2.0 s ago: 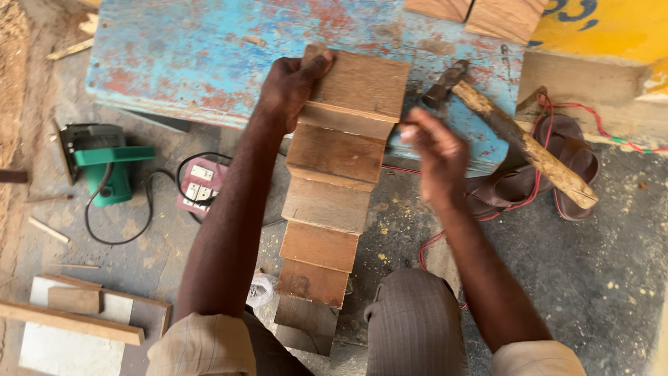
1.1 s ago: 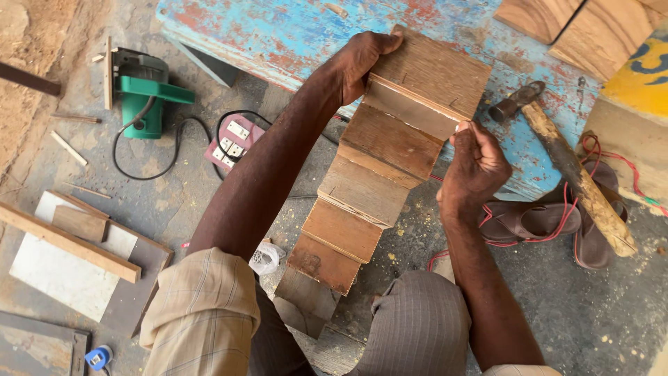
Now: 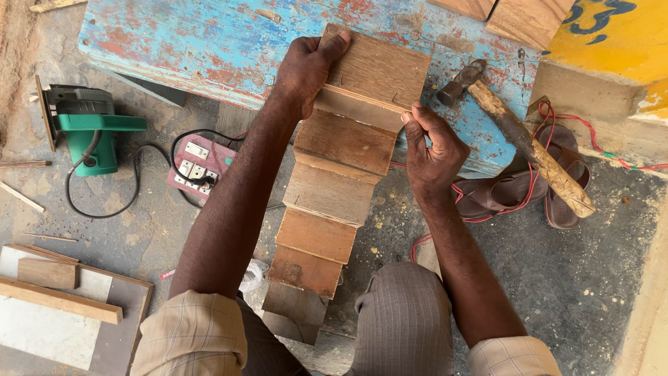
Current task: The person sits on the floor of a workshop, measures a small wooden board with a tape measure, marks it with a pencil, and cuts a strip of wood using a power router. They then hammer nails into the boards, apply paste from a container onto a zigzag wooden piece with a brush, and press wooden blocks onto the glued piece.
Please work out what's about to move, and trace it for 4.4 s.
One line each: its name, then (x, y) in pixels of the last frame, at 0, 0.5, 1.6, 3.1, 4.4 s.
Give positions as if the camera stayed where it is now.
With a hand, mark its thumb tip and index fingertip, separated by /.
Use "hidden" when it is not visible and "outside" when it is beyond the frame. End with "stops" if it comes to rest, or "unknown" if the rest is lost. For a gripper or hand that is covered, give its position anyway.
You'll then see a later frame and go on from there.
hammer with wooden handle: (518, 135) (521, 139) (504, 98) (482, 116) (427, 75)
left hand: (348, 36)/(348, 57) (361, 49)/(350, 64) (365, 46)/(352, 60) (363, 46)/(358, 57) (367, 38)/(367, 48)
right hand: (406, 118)/(416, 107) (453, 119)/(469, 92) (494, 131)/(510, 81) (491, 145)/(488, 113) (435, 93)/(436, 49)

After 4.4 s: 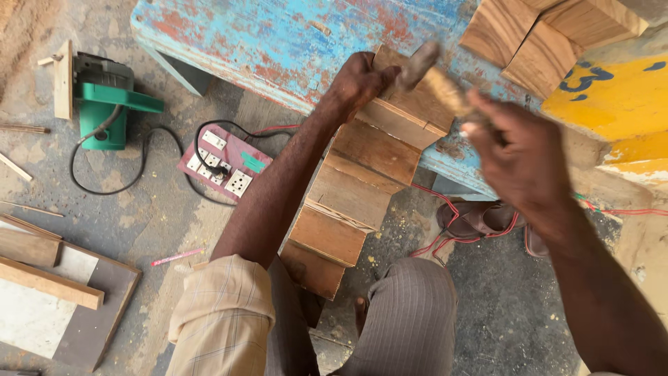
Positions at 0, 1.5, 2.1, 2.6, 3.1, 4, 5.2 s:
hammer with wooden handle: (464, 111) (504, 95) (448, 123) (451, 122) (445, 127) hidden (507, 164)
long zigzag wooden piece: (353, 193) (352, 192) (353, 191) (352, 191) (350, 193) (375, 153) (355, 189)
left hand: (399, 70)/(397, 79) (399, 70)/(394, 79) (398, 72)/(398, 79) (401, 67)/(394, 80) (399, 67)/(387, 84) (426, 47)/(411, 41) (425, 73)/(411, 74)
right hand: (470, 126)/(475, 92) (481, 123)/(485, 93) (464, 132)/(467, 103) (466, 137)/(463, 116) (467, 147)/(463, 124) (441, 131)/(451, 111) (418, 112)/(421, 114)

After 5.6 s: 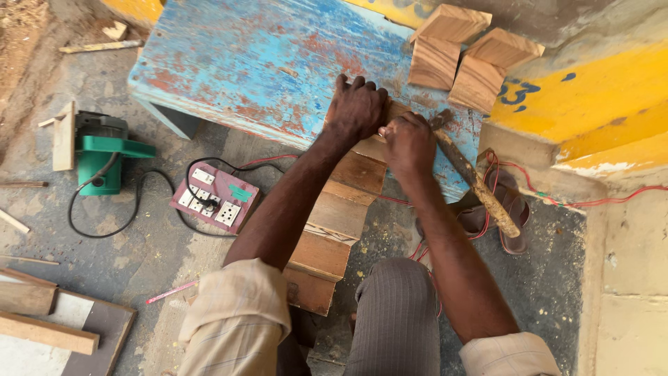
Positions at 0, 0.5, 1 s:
right hand: (383, 130)/(390, 128) (381, 128)/(408, 113) (378, 126)/(402, 122)

